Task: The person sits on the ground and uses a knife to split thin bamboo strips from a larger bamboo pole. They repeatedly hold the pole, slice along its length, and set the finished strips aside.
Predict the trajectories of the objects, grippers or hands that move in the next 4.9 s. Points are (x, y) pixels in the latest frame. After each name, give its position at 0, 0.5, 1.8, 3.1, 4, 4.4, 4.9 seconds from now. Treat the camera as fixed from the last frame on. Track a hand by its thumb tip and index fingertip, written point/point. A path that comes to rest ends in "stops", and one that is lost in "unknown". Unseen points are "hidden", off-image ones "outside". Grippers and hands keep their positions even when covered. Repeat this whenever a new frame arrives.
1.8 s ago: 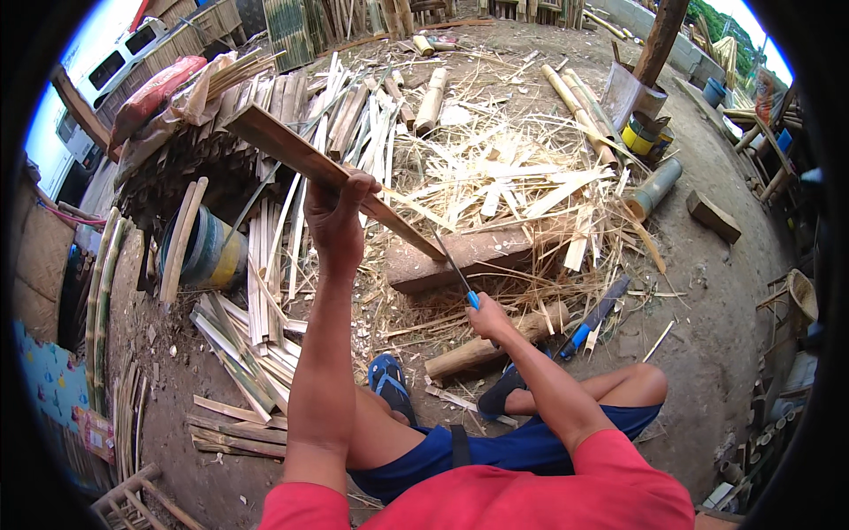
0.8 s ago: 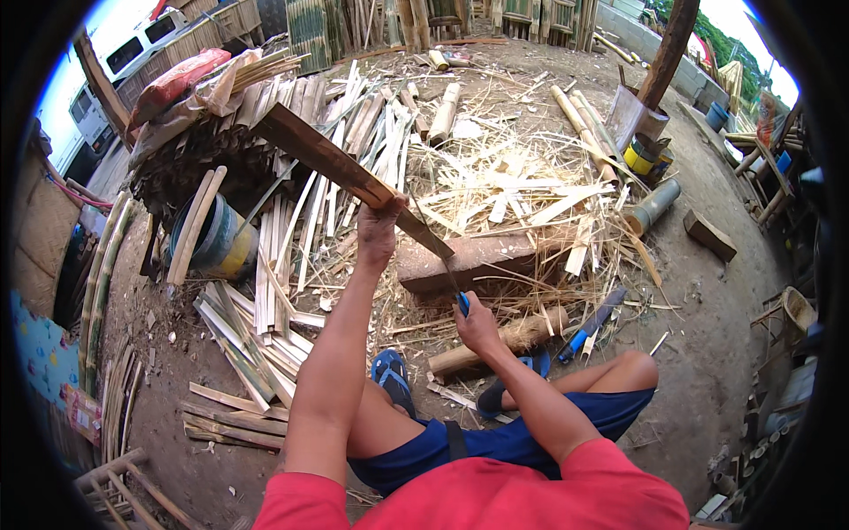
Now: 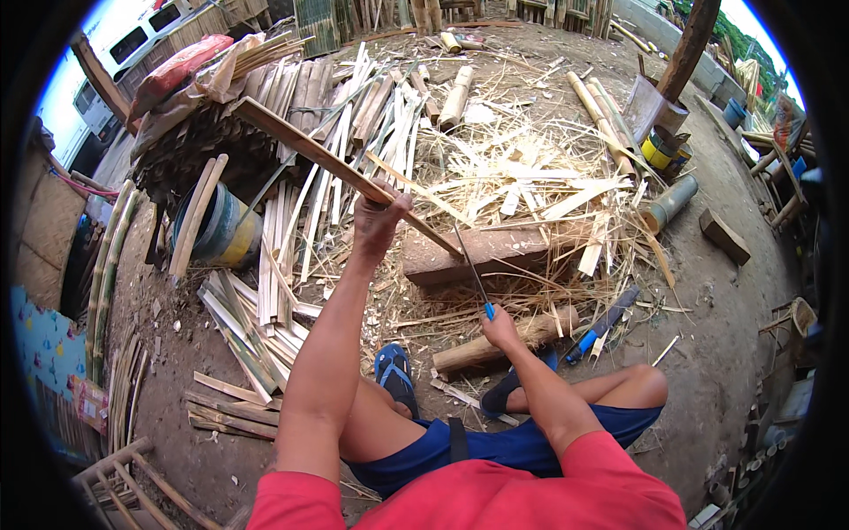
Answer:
split bamboo slat: (356, 180) (283, 166) hidden hidden hidden hidden hidden
thick green bamboo pole section: (670, 204) (670, 204) (670, 204) (710, 202) (684, 270) (637, 183) (340, 138)
left hand: (407, 199)/(395, 199) (304, 190)/(297, 192) (428, 241)/(427, 227) (642, 249)/(641, 255) (652, 301)/(648, 277) (603, 241)/(580, 177) (385, 168)/(299, 132)
right hand: (484, 312)/(491, 311) (454, 301)/(461, 285) (512, 267)/(510, 274) (692, 215)/(695, 224) (664, 304)/(640, 279) (622, 259)/(613, 223) (475, 261)/(484, 241)

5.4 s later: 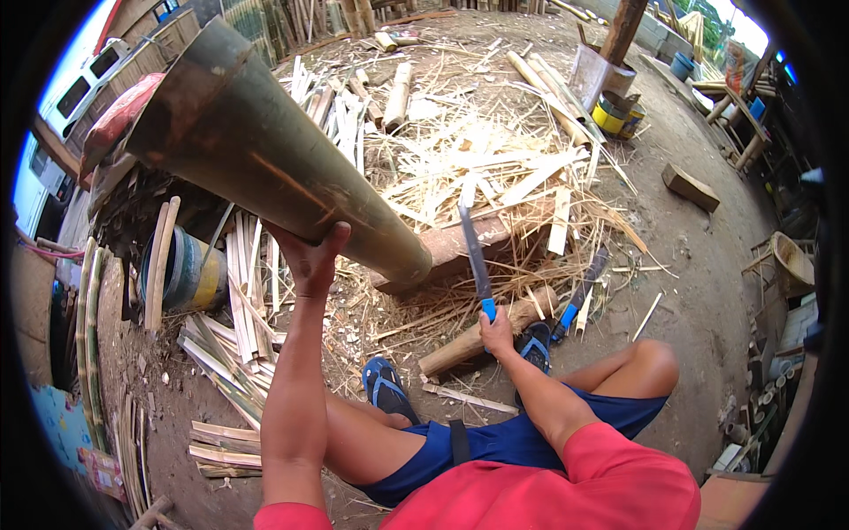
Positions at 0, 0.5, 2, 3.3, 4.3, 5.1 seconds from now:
machete with blue and black handle: (479, 272) (537, 270) stops
machete with blue handle: (582, 291) (586, 284) (440, 244) (448, 246) (433, 229) (425, 186)
thick green bamboo pole section: (292, 172) (464, 99) (324, 194) (310, 170) (312, 172) (300, 193)
left hand: (350, 224)/(270, 192) (473, 194)/(378, 136) (252, 110)/(188, 95) (337, 183)/(232, 188) (345, 190)/(232, 204) (317, 220)/(226, 218)
right hand: (484, 313)/(492, 315) (556, 292)/(557, 292) (465, 293)/(472, 279) (465, 281)/(476, 274) (456, 268)/(465, 258) (453, 263)/(461, 249)

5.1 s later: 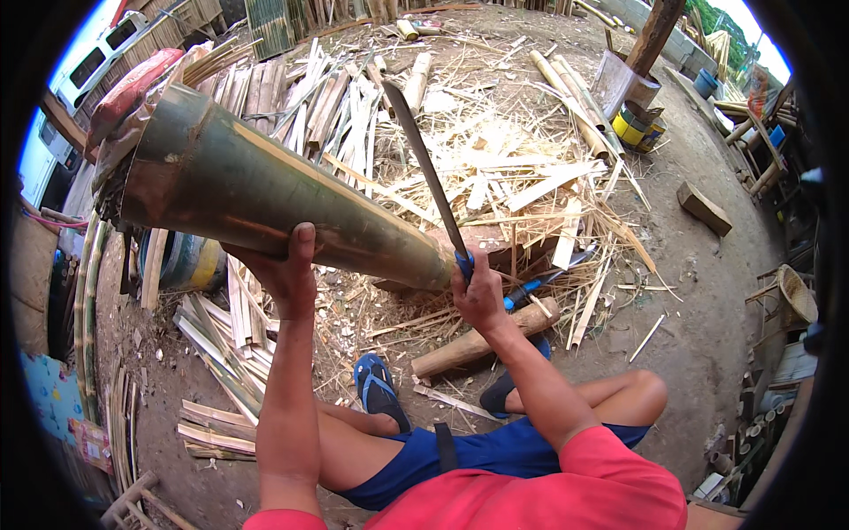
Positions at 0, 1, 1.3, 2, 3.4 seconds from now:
machete with blue handle: (434, 185) (444, 262) (401, 262) (440, 256) (448, 256)
thick green bamboo pole section: (285, 201) (291, 210) (286, 213) (276, 211) (269, 208)
left hand: (310, 223)/(218, 212) (311, 256)/(223, 218) (314, 254)/(226, 225) (310, 234)/(220, 225) (287, 225)/(207, 222)
right hand: (455, 270)/(465, 256) (456, 312)/(465, 299) (424, 311)/(434, 296) (452, 297)/(463, 289) (456, 302)/(467, 298)

